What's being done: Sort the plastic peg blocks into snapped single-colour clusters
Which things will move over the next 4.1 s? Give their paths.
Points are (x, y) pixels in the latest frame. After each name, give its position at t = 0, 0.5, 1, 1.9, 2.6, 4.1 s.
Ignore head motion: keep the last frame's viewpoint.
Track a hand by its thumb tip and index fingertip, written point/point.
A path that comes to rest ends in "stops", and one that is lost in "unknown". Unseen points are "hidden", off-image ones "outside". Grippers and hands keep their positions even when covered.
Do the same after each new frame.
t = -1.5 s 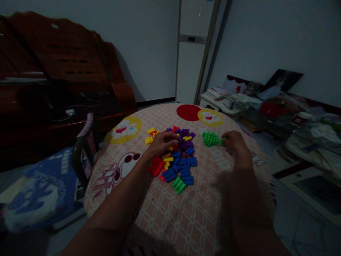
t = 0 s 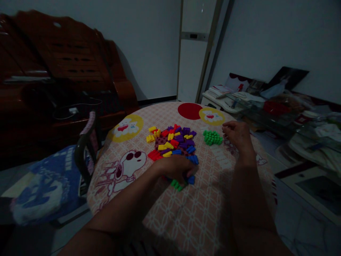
green peg block: (177, 184) (186, 143) (222, 140) (217, 142) hidden hidden
left hand: (184, 183)/(188, 177) (187, 138)/(184, 139) (179, 135)/(178, 133) (169, 134)/(170, 130) (176, 143)/(179, 141) (175, 143)/(177, 141)
right hand: (222, 128)/(220, 127) (192, 145)/(186, 140) (226, 140)/(224, 139) (222, 141)/(221, 141) (193, 135)/(193, 134) (224, 129)/(222, 127)

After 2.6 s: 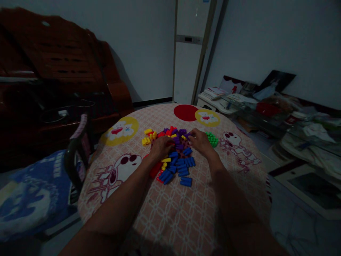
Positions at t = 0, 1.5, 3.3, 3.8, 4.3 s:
purple peg block: (188, 137) hidden (231, 138) stops
right hand: (189, 137)/(189, 136) (219, 130)/(217, 129) (233, 142)/(233, 138) (232, 141)/(231, 139) unknown

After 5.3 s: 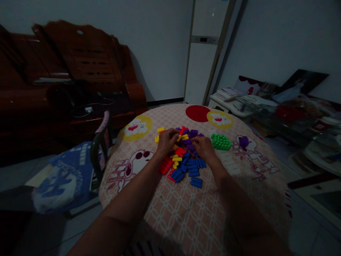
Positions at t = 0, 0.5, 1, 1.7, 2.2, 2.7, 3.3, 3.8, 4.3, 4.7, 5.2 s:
purple peg block: hidden (190, 146) (221, 129) (253, 145) (250, 142) (249, 142) (248, 142) hidden hidden hidden hidden
left hand: (178, 135)/(180, 134) (179, 146)/(182, 142) (180, 146)/(183, 142) (179, 146)/(183, 142) (179, 146)/(183, 142) (179, 146)/(183, 142) (179, 147)/(183, 142) (176, 145)/(177, 142) (179, 145)/(179, 140) (182, 140)/(183, 141) (181, 143)/(184, 143)
right hand: (192, 143)/(188, 141) (191, 150)/(189, 146) (218, 134)/(218, 127) (252, 146)/(252, 142) (250, 145)/(249, 140) (250, 145)/(248, 140) (253, 142)/(252, 134) (215, 132)/(211, 127) (200, 138)/(196, 136) (194, 143)/(189, 140) (191, 151)/(187, 145)

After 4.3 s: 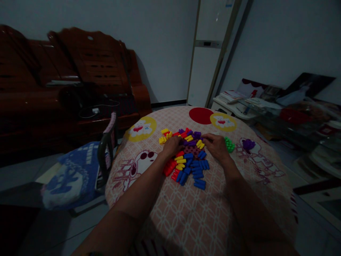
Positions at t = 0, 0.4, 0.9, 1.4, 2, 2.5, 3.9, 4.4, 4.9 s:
purple peg block: hidden (192, 145) (192, 148) (221, 147) (254, 146) hidden hidden hidden hidden
purple peg block: hidden hidden hidden hidden hidden (193, 145) (267, 144) (257, 145) (257, 145)
left hand: (182, 146)/(182, 142) (186, 142)/(187, 143) (185, 145)/(188, 144) (185, 145)/(186, 143) (184, 145)/(187, 144) (190, 147)/(196, 141) (185, 139)/(187, 139) (185, 140)/(187, 140) (181, 137)/(183, 135)
right hand: (204, 140)/(199, 138) (197, 145)/(193, 141) (195, 152)/(190, 147) unknown

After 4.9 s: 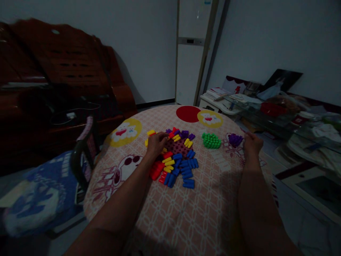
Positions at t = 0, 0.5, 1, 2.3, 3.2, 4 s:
purple peg block: hidden hidden (183, 143) (245, 144) (244, 141) (241, 142)
left hand: (167, 138)/(169, 136) (181, 140)/(184, 129) (184, 150)/(187, 140) (185, 140)/(186, 136) (172, 135)/(174, 131) (171, 140)/(171, 135)

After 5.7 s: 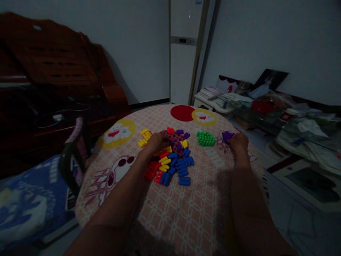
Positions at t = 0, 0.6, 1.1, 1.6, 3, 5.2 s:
purple peg block: (180, 132) (184, 135) (188, 138) (239, 130) hidden hidden
left hand: (169, 144)/(171, 143) (185, 137)/(187, 138) (188, 140)/(185, 136) (185, 134)/(184, 132) (179, 136)/(181, 134) (171, 141)/(174, 140)
right hand: (228, 139)/(230, 141) (220, 128)/(219, 129) (186, 143)/(185, 139) (236, 132)/(236, 128) unknown

